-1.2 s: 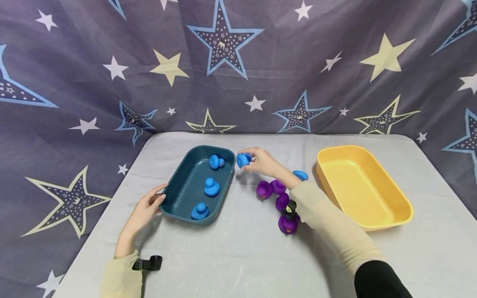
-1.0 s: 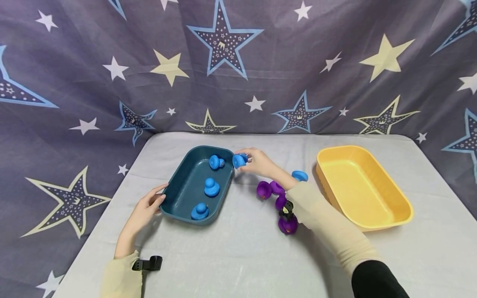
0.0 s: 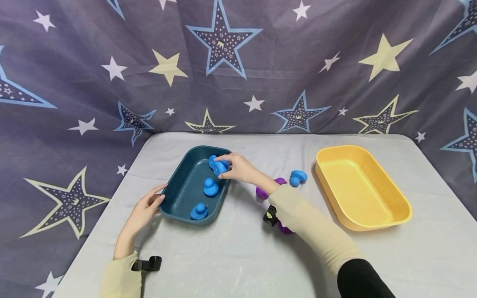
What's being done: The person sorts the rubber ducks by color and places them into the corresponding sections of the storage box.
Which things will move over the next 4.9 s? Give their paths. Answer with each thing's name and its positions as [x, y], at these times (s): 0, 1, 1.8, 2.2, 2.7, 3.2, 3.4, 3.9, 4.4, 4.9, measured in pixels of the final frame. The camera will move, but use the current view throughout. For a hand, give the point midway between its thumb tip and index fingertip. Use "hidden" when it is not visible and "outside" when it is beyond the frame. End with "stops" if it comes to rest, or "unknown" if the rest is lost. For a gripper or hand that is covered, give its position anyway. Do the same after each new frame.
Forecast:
blue rubber duck: [221, 168] [205, 178] [195, 186] [193, 191] [182, 191] stops
right hand: [212, 168] [196, 178] [187, 186] [183, 187] [189, 184] [201, 180] [206, 180] [221, 178] [241, 170] [256, 166]

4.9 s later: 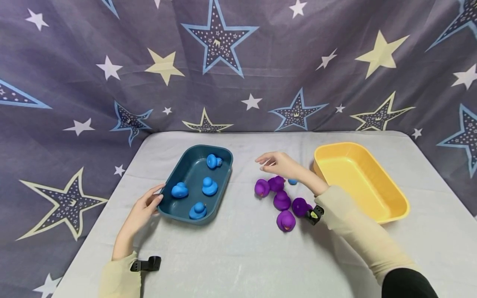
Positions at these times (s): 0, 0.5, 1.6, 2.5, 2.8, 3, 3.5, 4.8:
blue rubber duck: [294, 180] [294, 180] [294, 180] [294, 175] [294, 176] [294, 175] [294, 176] [285, 166]
right hand: [254, 165] [267, 163] [282, 165] [285, 170] [285, 171] [285, 172] [285, 173] [275, 163]

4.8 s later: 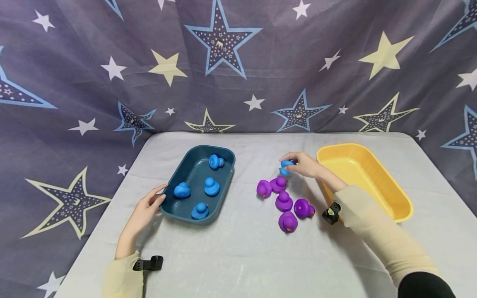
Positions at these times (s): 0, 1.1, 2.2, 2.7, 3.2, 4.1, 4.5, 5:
blue rubber duck: [287, 167] [259, 164] [233, 164] [223, 166] [213, 169] [205, 171] [192, 177] [192, 177]
right hand: [277, 164] [250, 161] [225, 161] [216, 162] [205, 164] [198, 166] [199, 166] [202, 169]

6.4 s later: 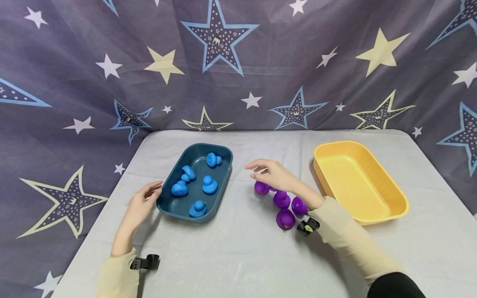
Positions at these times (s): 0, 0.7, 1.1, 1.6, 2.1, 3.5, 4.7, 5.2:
left hand: [158, 185] [189, 178] [221, 180] [255, 190] [272, 203] [284, 219] [283, 219] [286, 215]
right hand: [244, 171] [288, 167] [309, 167] [337, 168] [360, 169] [385, 182] stops

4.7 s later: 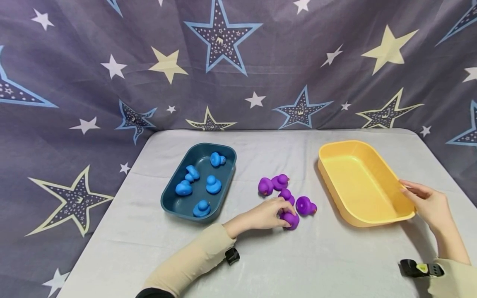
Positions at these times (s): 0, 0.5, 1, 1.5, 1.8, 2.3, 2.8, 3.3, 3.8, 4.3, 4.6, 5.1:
purple rubber duck: [290, 219] [294, 216] [302, 207] [313, 196] [320, 188] [333, 180] [342, 176] [345, 172] [343, 194] stops
left hand: [287, 220] [290, 215] [297, 207] [308, 194] [315, 187] [327, 179] [336, 174] [340, 169] [334, 167] [325, 172] [321, 178] [313, 186]

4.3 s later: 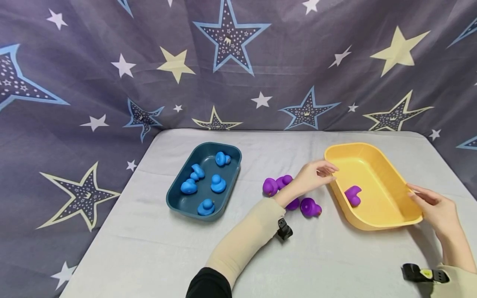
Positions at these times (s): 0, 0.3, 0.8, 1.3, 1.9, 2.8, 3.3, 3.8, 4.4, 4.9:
purple rubber duck: [310, 208] [310, 208] [310, 208] [310, 208] [310, 208] [311, 207] [312, 208] [313, 204] [315, 201] [320, 194]
left hand: [331, 174] [327, 179] [319, 187] [315, 197] [312, 204] [309, 209] [309, 210] [310, 206] [313, 203] [318, 197]

